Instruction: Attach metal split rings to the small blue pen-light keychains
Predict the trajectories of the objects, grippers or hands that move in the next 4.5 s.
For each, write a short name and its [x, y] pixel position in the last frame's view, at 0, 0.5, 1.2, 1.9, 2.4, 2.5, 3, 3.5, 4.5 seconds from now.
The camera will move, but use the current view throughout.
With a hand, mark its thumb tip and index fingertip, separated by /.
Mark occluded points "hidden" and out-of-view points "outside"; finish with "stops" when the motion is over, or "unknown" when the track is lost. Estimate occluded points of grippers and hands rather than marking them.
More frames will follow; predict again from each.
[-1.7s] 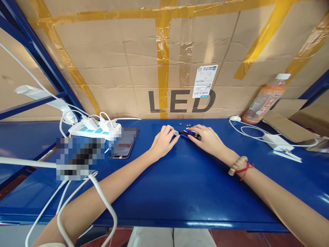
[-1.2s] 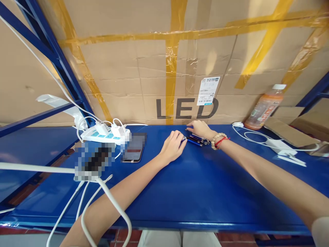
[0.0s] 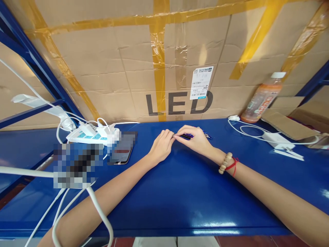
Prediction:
right hand: [176, 136]/[176, 138] [183, 132]/[183, 125] [178, 139]/[173, 127] [177, 132]/[175, 130] [175, 136]/[171, 131] [176, 134]/[173, 128] [186, 132]/[188, 128] [177, 136]/[177, 133] [182, 127]/[179, 127]

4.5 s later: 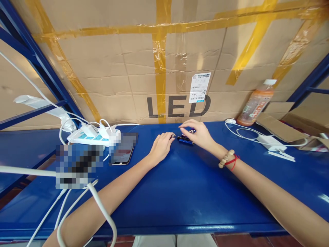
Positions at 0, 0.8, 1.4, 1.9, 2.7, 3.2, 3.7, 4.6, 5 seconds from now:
small blue pen-light: [173, 137] [174, 136] [176, 138] [178, 139] [180, 144] [178, 144] [178, 142] [180, 146] [179, 147]
small metal keychain ring with cap: hidden [196, 130] [183, 133] [182, 138] [184, 143] [181, 144] [181, 142] [182, 145] [182, 146]
left hand: [173, 137]/[175, 137] [173, 139]/[176, 137] [176, 141]/[180, 138] [178, 141]/[182, 137] [179, 146]/[182, 145] [179, 145]/[179, 146] [179, 143]/[182, 140] [179, 147]/[183, 146] [179, 147]/[183, 145]
right hand: [182, 129]/[179, 129] [196, 130]/[195, 131] [183, 134]/[184, 135] [182, 138]/[181, 137] [182, 145]/[187, 147] [180, 145]/[187, 148] [179, 141]/[183, 144] [181, 147]/[185, 149] [179, 147]/[187, 149]

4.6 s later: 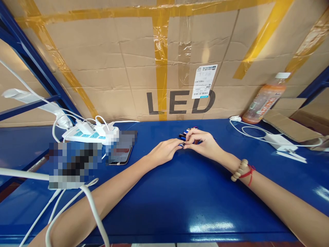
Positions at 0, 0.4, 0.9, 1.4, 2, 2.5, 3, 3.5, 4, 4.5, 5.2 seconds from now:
small blue pen-light: [181, 145] [180, 146] [180, 143] [181, 143] [181, 143] [181, 141] [181, 145] [179, 144] [178, 142] [178, 139] [177, 139]
small metal keychain ring with cap: [185, 145] [184, 146] [183, 143] [185, 143] [184, 142] [186, 140] [185, 145] [183, 144] [182, 142] [188, 132] [199, 133]
left hand: [181, 146]/[185, 145] [180, 146]/[185, 145] [181, 145]/[184, 143] [182, 145]/[187, 141] [181, 144]/[184, 144] [180, 143]/[184, 143] [180, 147]/[181, 147] [180, 145]/[179, 147] [181, 143]/[179, 143] [179, 141]/[180, 139] [180, 141]/[181, 139]
right hand: [183, 146]/[187, 148] [181, 146]/[189, 149] [181, 144]/[187, 147] [182, 144]/[189, 146] [185, 143]/[184, 142] [187, 142]/[186, 145] [185, 145]/[185, 148] [181, 145]/[188, 148] [181, 143]/[185, 145] [188, 132]/[189, 136] [198, 135]/[200, 133]

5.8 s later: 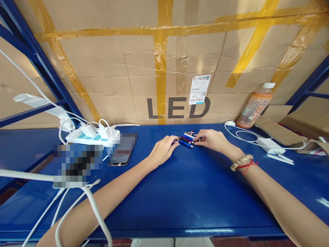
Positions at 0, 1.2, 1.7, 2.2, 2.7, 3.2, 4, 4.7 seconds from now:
small metal keychain ring with cap: [195, 141] [183, 134] [182, 138] [182, 140] [181, 142] [182, 146] [180, 145] [181, 141]
left hand: [178, 143]/[179, 141] [178, 144]/[179, 143] [177, 143]/[179, 142] [179, 143]/[180, 142] [177, 143]/[181, 143] [178, 147]/[177, 149] [178, 146]/[179, 144] [178, 144]/[180, 142]
right hand: [194, 142]/[194, 143] [184, 135]/[181, 133] [183, 141]/[181, 136] [182, 142]/[182, 140] [181, 144]/[181, 143] [181, 148]/[183, 149] [179, 144]/[182, 148] [180, 141]/[183, 146]

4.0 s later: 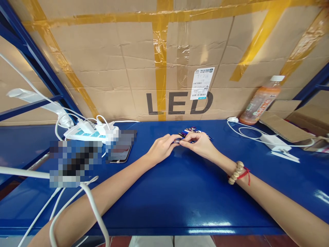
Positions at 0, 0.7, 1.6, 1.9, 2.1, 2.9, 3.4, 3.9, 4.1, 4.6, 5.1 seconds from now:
left hand: [179, 143]/[180, 140] [179, 140]/[181, 139] [179, 143]/[182, 144] [179, 145]/[181, 145] [179, 145]/[180, 145] [179, 143]/[183, 135] [180, 143]/[181, 141] [179, 143]/[182, 134] [178, 144]/[182, 132] [167, 141]/[175, 131] [161, 140]/[174, 133]
right hand: [179, 141]/[182, 145] [180, 138]/[184, 143] [182, 142]/[184, 145] [181, 145]/[184, 147] [180, 145]/[185, 148] [179, 141]/[184, 146] [179, 140]/[185, 144] [177, 140]/[178, 136] [178, 139]/[176, 137] [180, 139]/[179, 137] [181, 137]/[179, 136]

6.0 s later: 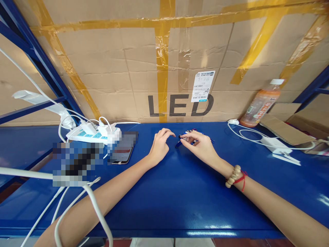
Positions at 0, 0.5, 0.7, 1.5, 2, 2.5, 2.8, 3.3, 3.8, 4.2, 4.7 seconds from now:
small blue pen-light: [178, 143] [178, 143] [178, 143] [178, 143] [178, 142] [178, 142] [179, 142] [173, 137] stops
left hand: [161, 143]/[175, 137] [161, 141]/[166, 146] [163, 144]/[168, 149] [162, 144]/[169, 149] [164, 144]/[170, 150] [165, 142]/[171, 143] [179, 145]/[179, 146] [175, 138]/[176, 132] [176, 139]/[177, 133] [176, 140]/[177, 137] [176, 140]/[177, 138]
right hand: [182, 140]/[180, 138] [182, 140]/[180, 139] [182, 141]/[180, 139] [181, 141]/[180, 139] [181, 141]/[179, 138] [181, 139]/[179, 137] [178, 143]/[175, 140] [201, 131]/[194, 130] [193, 134]/[191, 132] [203, 129]/[200, 131] [205, 135]/[201, 132]

